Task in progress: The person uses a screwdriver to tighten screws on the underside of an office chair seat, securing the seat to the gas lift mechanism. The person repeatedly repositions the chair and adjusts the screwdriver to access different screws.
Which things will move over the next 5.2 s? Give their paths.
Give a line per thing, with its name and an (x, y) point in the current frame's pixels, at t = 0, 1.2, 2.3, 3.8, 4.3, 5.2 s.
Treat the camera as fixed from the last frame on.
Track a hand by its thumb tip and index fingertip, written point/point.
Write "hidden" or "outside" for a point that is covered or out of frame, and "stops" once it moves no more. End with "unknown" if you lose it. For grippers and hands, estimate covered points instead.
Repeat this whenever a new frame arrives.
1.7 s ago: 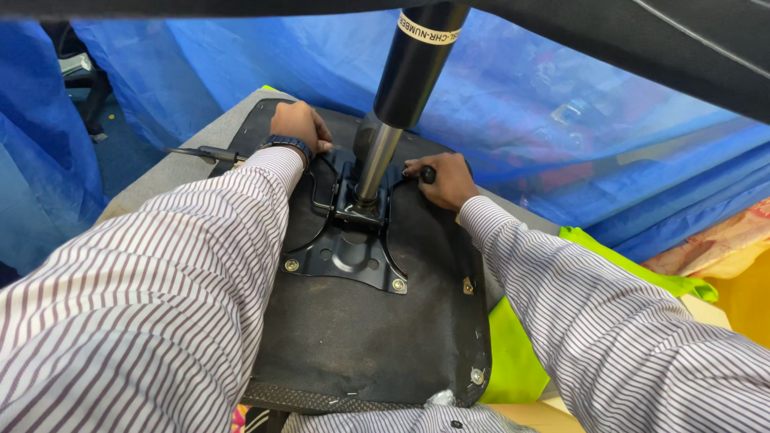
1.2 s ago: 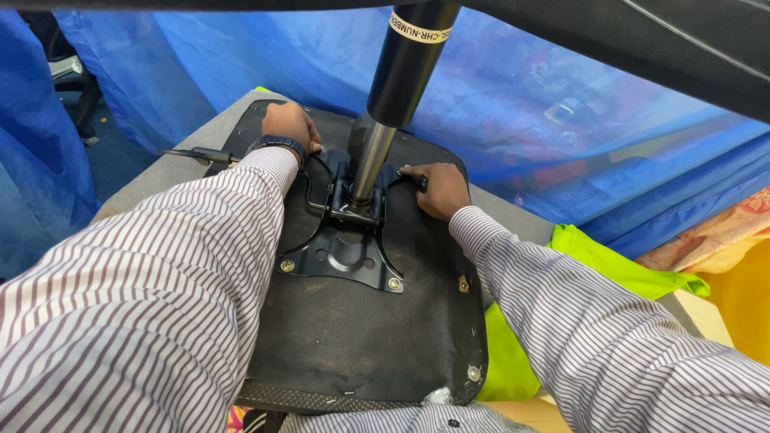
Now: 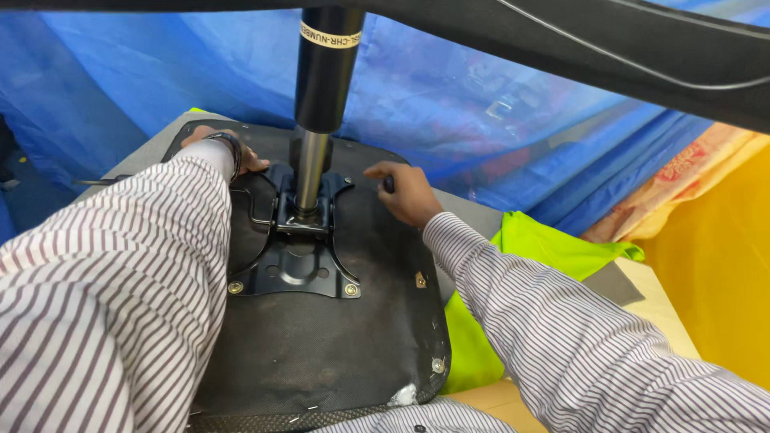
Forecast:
black office chair: (301, 233) (301, 233) (301, 233) (305, 260) (323, 257) (324, 253)
black-handled screwdriver: (389, 185) (422, 234) (462, 283) outside outside outside
left hand: (247, 147)/(229, 153) (296, 214)/(291, 204) (245, 302)/(244, 287) (218, 397)/outside (114, 286)/(86, 328) (193, 194)/(169, 201)
right hand: (383, 186)/(369, 168) (427, 177)/(420, 177) (421, 237)/(429, 254) (418, 363)/(436, 393) (406, 405)/(422, 423) (403, 377)/(415, 385)

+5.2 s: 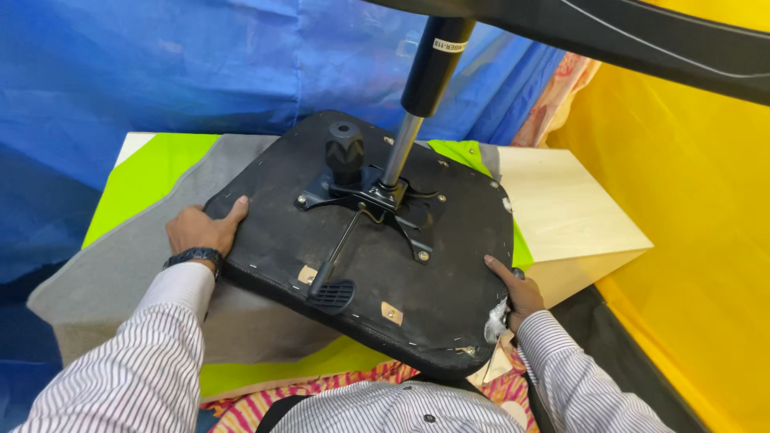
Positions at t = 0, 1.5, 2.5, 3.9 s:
black office chair: (379, 210) (409, 211) stops
black-handled screwdriver: (517, 295) (421, 193) (394, 181) (397, 184)
left hand: (254, 199)/(217, 216) (344, 222)/(344, 222) (382, 230)/(389, 226) (390, 227)/(401, 223)
right hand: (492, 267)/(492, 272) (449, 150)/(449, 149) (417, 163)/(420, 156) (393, 176)/(424, 161)

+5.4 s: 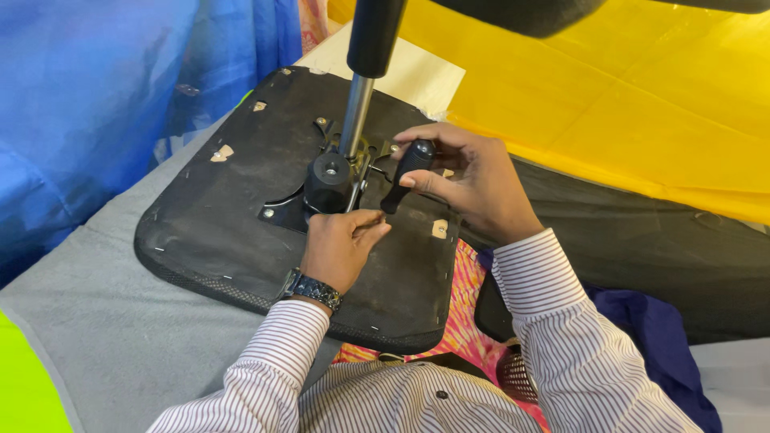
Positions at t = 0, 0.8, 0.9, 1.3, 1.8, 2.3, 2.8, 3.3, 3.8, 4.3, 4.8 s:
left hand: (381, 227)/(379, 216) (383, 235)/(384, 230) (380, 233)/(383, 231) (383, 232)/(376, 223) (386, 229)/(380, 223) (384, 231)/(378, 222) (387, 230)/(379, 222) (385, 229)/(381, 221) (389, 232)/(383, 224) stops
right hand: (407, 183)/(401, 146) (405, 206)/(394, 158) (401, 205)/(397, 155) (410, 191)/(393, 153) (402, 191)/(385, 153) (403, 184)/(380, 149) (394, 177)/(393, 144) (399, 178)/(407, 146) (401, 177)/(412, 144) (405, 184)/(405, 150) (402, 189)/(388, 149)

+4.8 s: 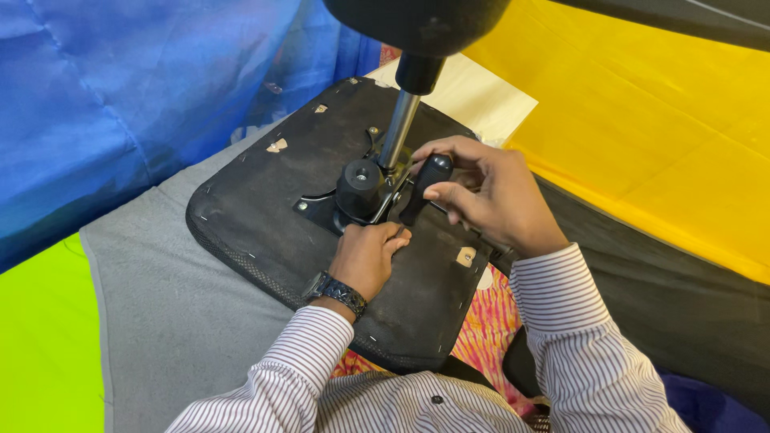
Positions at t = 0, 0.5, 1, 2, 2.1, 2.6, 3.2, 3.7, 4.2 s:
black-handled screwdriver: (421, 195) (429, 194) (429, 192) (422, 191) (421, 194) (424, 195) (410, 188) (430, 211) (429, 214)
left hand: (408, 236)/(405, 232) (404, 236)/(407, 230) (399, 234)/(404, 235) (408, 240)/(398, 231) (412, 235)/(401, 229) (401, 231)/(397, 227) (390, 227)/(385, 223) (390, 230)/(390, 225) (381, 233)/(380, 227)
right hand: (423, 193)/(418, 154) (434, 193)/(420, 158) (437, 192)/(441, 147) (427, 181)/(441, 149) (421, 183)/(438, 154) (432, 199)/(419, 164) (414, 174)/(394, 142) (426, 195)/(405, 171) (418, 209)/(391, 180)

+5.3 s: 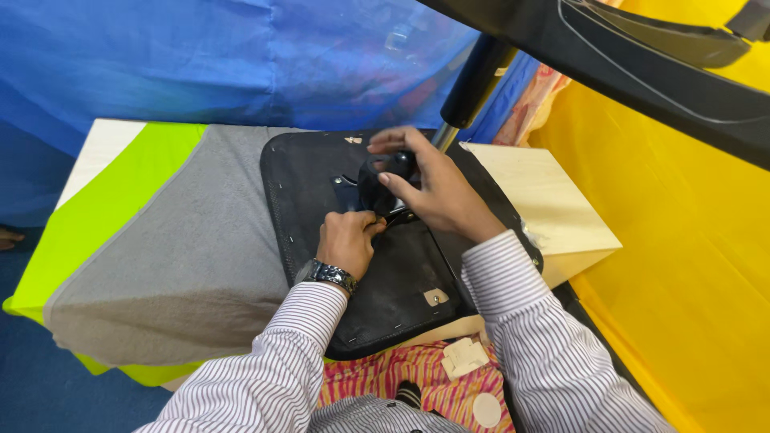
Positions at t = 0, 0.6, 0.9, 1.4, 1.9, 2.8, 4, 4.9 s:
black-handled screwdriver: (390, 190) (385, 190) (388, 190) (407, 191) (402, 188) (393, 184) (396, 188) (408, 192)
right hand: (382, 181)/(380, 146) (383, 182)/(378, 150) (378, 182)/(406, 168) (396, 183)/(417, 170) (385, 180)/(407, 171) (402, 178)/(388, 134) (402, 179)/(397, 153) (408, 171)/(425, 152)

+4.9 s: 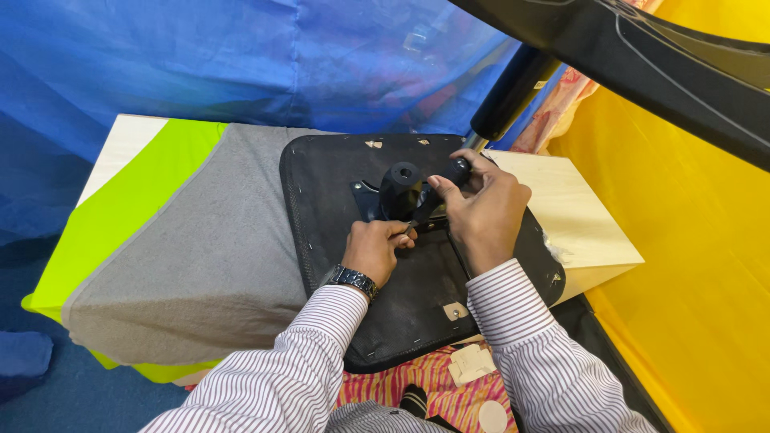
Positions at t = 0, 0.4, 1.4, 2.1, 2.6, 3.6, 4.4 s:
black-handled screwdriver: (432, 201) (420, 193) (415, 210) (411, 203) (409, 204) (411, 208) (411, 198)
left hand: (402, 232)/(410, 230) (398, 230)/(408, 231) (395, 234)/(405, 236) (390, 232)/(401, 230) (390, 231)/(398, 229) (391, 236)/(398, 229) (405, 216)/(403, 202)
right hand: (433, 180)/(451, 160) (455, 111)/(438, 156) (438, 135)/(448, 175) (422, 124)/(438, 164) (412, 138)/(429, 171) (422, 139)/(447, 170) (427, 136)/(448, 167)

